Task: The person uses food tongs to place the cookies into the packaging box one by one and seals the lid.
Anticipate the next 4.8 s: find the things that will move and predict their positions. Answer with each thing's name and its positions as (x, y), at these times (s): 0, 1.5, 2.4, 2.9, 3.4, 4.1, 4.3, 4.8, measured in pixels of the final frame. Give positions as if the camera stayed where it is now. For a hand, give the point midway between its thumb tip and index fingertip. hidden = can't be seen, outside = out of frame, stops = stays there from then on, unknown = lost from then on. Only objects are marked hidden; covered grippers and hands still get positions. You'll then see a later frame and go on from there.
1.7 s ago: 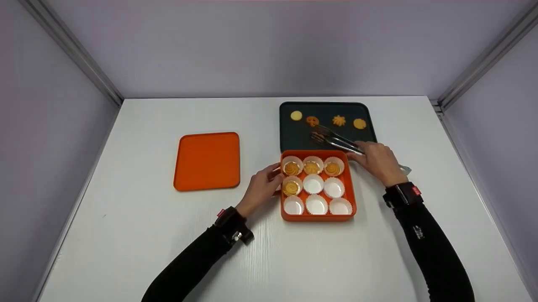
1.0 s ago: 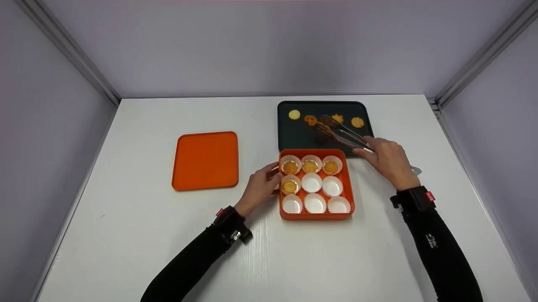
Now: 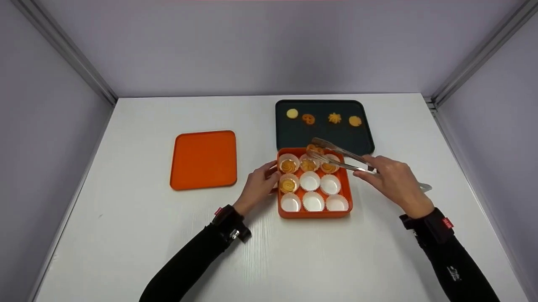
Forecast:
metal food tongs: (367, 167) (363, 186) (364, 175) (375, 151) (372, 144) (365, 141) stops
pretzel-shaped cookie: (315, 150) (310, 179) stops
right hand: (357, 169) (353, 190) (354, 178) (367, 150) (364, 141) (360, 142) stops

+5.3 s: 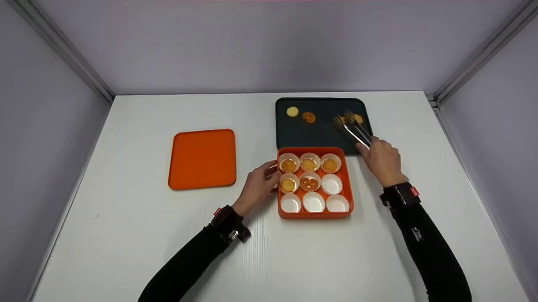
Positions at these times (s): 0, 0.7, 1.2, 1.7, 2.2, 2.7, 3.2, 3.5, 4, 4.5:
metal food tongs: (371, 144) (372, 148) (374, 152) (380, 157) (386, 165) (388, 176) (395, 191) (395, 198) (394, 203) (392, 204)
star-shaped cookie: (343, 119) (339, 122) (337, 123) (338, 126) (336, 132) (333, 144) (335, 162) (333, 173) (332, 182) (331, 183)
right hand: (364, 145) (365, 148) (365, 150) (369, 155) (374, 163) (377, 175) (383, 192) (382, 198) (382, 204) (379, 204)

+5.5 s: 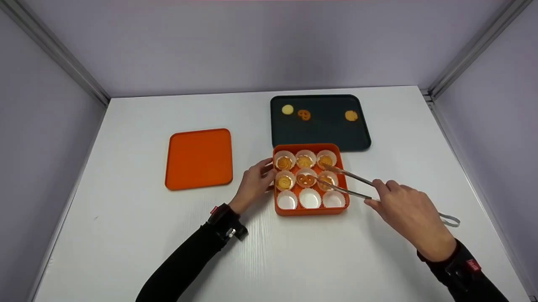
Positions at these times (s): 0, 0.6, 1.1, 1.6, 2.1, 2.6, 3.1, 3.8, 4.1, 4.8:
metal food tongs: (385, 195) (386, 166) (389, 149) (387, 142) (384, 140) (380, 140) (378, 141) (377, 146) (378, 150) (375, 162)
round golden cookie: (351, 116) (351, 116) (351, 116) (351, 116) (354, 114) (351, 115) (346, 115) (340, 119) (336, 120) (323, 134)
right hand: (371, 196) (374, 164) (379, 145) (379, 141) (378, 141) (375, 140) (372, 141) (369, 143) (368, 147) (363, 162)

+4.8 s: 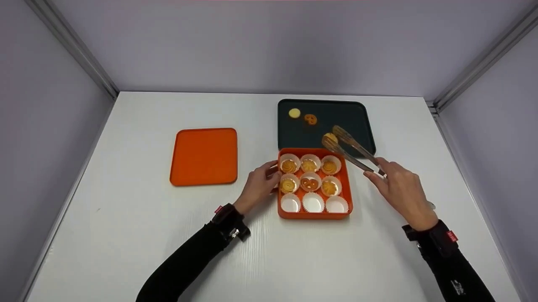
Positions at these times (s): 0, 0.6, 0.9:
metal food tongs: (380, 170) (369, 184) (364, 187)
round golden cookie: (330, 139) (312, 161) (308, 168)
right hand: (368, 169) (359, 185) (355, 189)

